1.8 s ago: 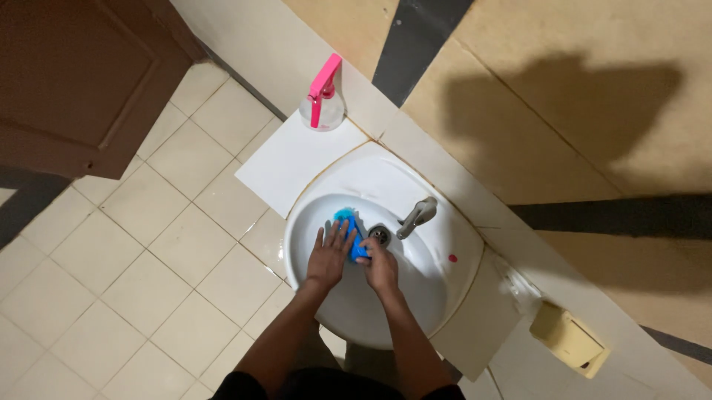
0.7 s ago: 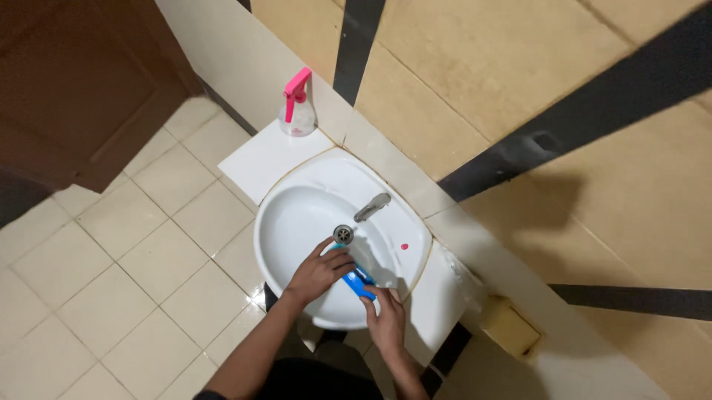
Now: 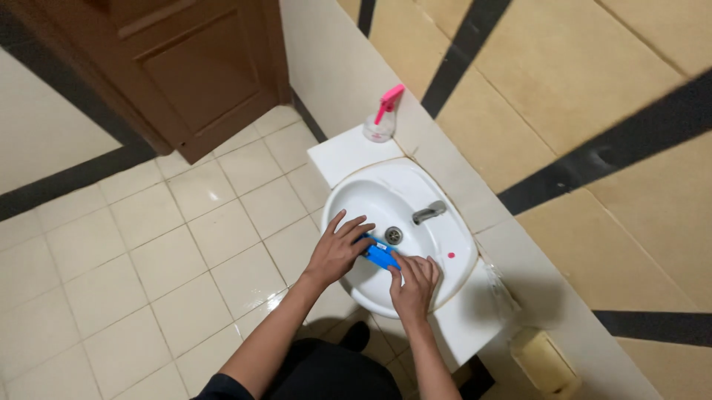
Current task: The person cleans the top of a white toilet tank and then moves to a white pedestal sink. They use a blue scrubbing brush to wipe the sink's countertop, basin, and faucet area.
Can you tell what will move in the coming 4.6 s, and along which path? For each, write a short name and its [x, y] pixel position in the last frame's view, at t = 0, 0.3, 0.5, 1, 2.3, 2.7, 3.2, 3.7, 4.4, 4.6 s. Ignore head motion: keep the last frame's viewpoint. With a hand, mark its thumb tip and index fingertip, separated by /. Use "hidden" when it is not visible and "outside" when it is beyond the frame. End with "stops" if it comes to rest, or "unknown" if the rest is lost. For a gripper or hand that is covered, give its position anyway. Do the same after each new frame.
blue scrubbing brush: [377, 252] [348, 248] [326, 243] [339, 248] [430, 339] [445, 336] [445, 344] [447, 345] [446, 337] [449, 325]
left hand: [358, 249]/[369, 243] [335, 248]/[344, 239] [303, 248]/[319, 236] [324, 249]/[333, 242] [413, 333]/[432, 326] [438, 337]/[458, 322] [433, 362]/[451, 340] [429, 357]/[456, 341] [427, 354]/[452, 336] [433, 339]/[455, 324]
right hand: [392, 266]/[394, 252] [366, 263]/[368, 249] [340, 257]/[342, 240] [352, 268]/[356, 253] [435, 362]/[442, 350] [444, 358]/[453, 340] [442, 378]/[454, 352] [425, 395]/[446, 361] [421, 384]/[447, 349] [426, 369]/[449, 337]

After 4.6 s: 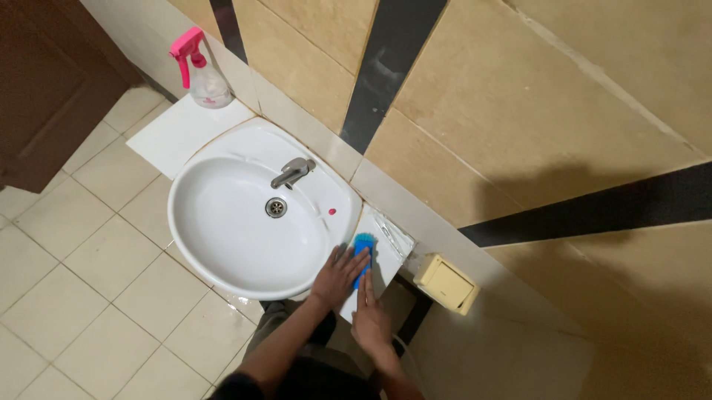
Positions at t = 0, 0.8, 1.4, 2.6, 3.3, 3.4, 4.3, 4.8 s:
blue scrubbing brush: [363, 261] [365, 274] [365, 267] [368, 279] [374, 223] [375, 224] [357, 279] [361, 262]
left hand: [353, 281]/[368, 256] [348, 292]/[369, 268] [352, 285]/[369, 262] [354, 300]/[372, 277] [367, 238]/[379, 219] [364, 243]/[379, 222] [353, 305]/[361, 281] [349, 281]/[362, 258]
right hand: [354, 316]/[365, 276] [362, 331]/[373, 288] [375, 324]/[372, 282] [374, 331]/[372, 296] [383, 271]/[378, 235] [383, 275]/[379, 236] [363, 336]/[365, 300] [364, 318]/[364, 278]

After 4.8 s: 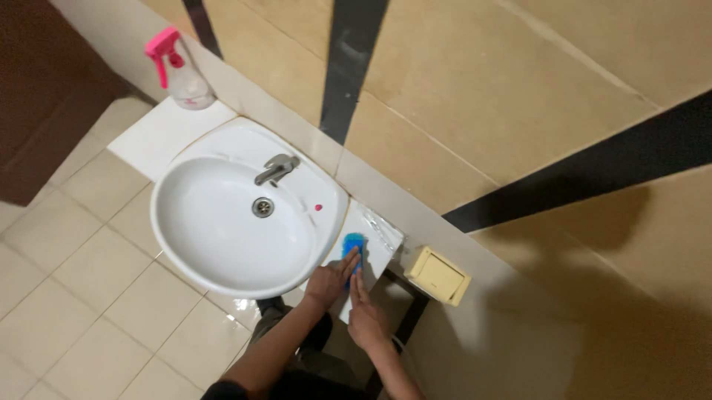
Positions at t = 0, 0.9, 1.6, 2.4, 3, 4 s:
blue scrubbing brush: [353, 258] [346, 282] [356, 251] [356, 289] [361, 237] [369, 290]
left hand: [339, 278]/[354, 254] [330, 304]/[348, 280] [346, 268]/[361, 248] [339, 311]/[359, 288] [350, 257]/[363, 234] [361, 317]/[371, 287]
right hand: [354, 316]/[355, 275] [345, 344]/[349, 304] [361, 304]/[358, 265] [363, 349]/[359, 310] [367, 288]/[366, 252] [385, 353]/[380, 312]

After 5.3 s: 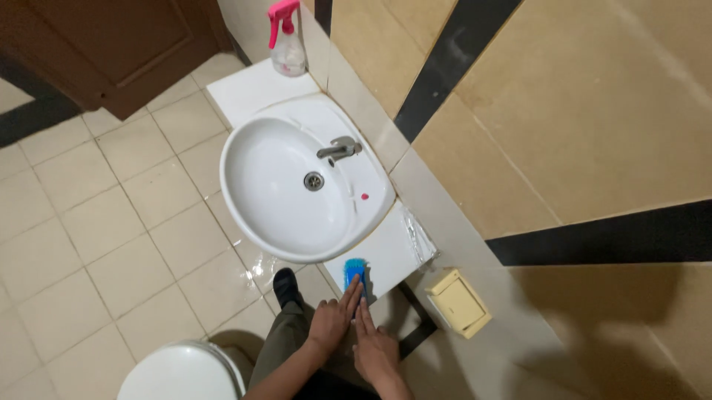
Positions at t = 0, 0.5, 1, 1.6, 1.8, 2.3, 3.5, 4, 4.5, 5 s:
blue scrubbing brush: [355, 284] [361, 283] [358, 279] [349, 289] [346, 301] [350, 273] [339, 300] [335, 292] [353, 219] [348, 229]
left hand: [344, 310]/[358, 282] [346, 309]/[365, 283] [341, 298]/[365, 276] [334, 309]/[354, 284] [330, 322]/[350, 297] [334, 293]/[355, 270] [324, 322]/[343, 298] [319, 316]/[340, 291] [342, 235]/[359, 215] [336, 245]/[354, 223]
right hand: [356, 349]/[362, 307] [354, 351]/[366, 310] [341, 341]/[355, 303] [334, 349]/[348, 311] [328, 367]/[343, 326] [336, 335]/[351, 294] [318, 367]/[336, 326] [312, 364]/[334, 319] [342, 266]/[354, 232] [339, 278]/[350, 243]

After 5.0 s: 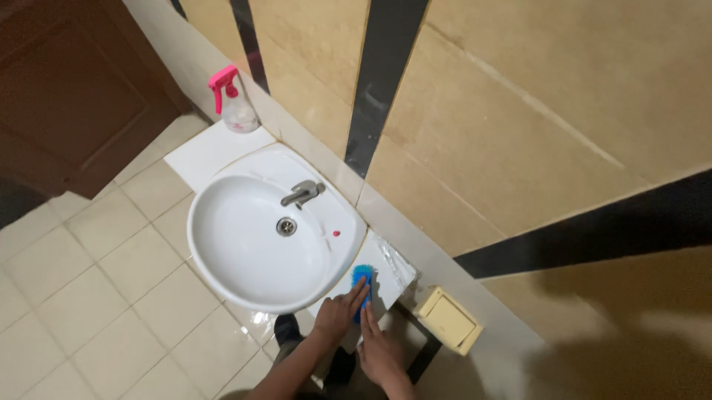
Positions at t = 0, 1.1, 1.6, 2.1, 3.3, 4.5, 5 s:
blue scrubbing brush: [362, 292] [319, 292] [256, 279] [222, 269] [24, 242] [28, 232] [81, 190]
left hand: [350, 309]/[366, 284] [313, 290]/[321, 276] [251, 280]/[261, 261] [211, 270]/[214, 254] [22, 248]/[14, 218] [22, 244]/[22, 209] [70, 215]/[75, 175]
right hand: [360, 347]/[366, 308] [329, 317]/[325, 297] [264, 310]/[263, 286] [245, 296]/[233, 273] [54, 273]/[33, 251] [51, 265]/[40, 239] [92, 224]/[88, 199]

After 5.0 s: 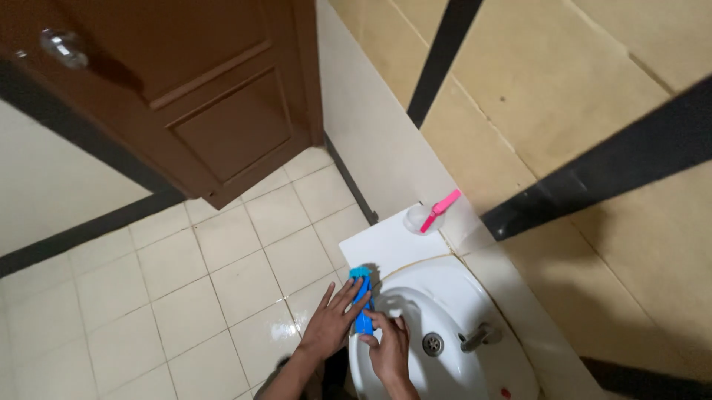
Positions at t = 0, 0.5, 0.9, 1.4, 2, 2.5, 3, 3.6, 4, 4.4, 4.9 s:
blue scrubbing brush: [362, 301] [357, 285] [334, 271] [357, 270] [352, 290] [330, 304] [320, 303] [334, 301] [361, 284] [361, 285] [381, 280]
left hand: [350, 325]/[368, 290] [345, 289]/[371, 265] [327, 276]/[356, 261] [360, 280]/[381, 264] [351, 291]/[376, 287] [324, 312]/[354, 311] [310, 306]/[337, 308] [321, 301]/[348, 305] [350, 286]/[377, 287] [347, 282]/[374, 286] [361, 282]/[391, 279]
right hand: [363, 336]/[366, 312] [347, 317]/[357, 294] [322, 298]/[333, 280] [343, 300]/[357, 282] [336, 293]/[341, 294] [302, 296]/[320, 294] [286, 305]/[308, 305] [302, 307]/[322, 304] [335, 293]/[356, 288] [336, 304]/[356, 294] [363, 300]/[380, 284]

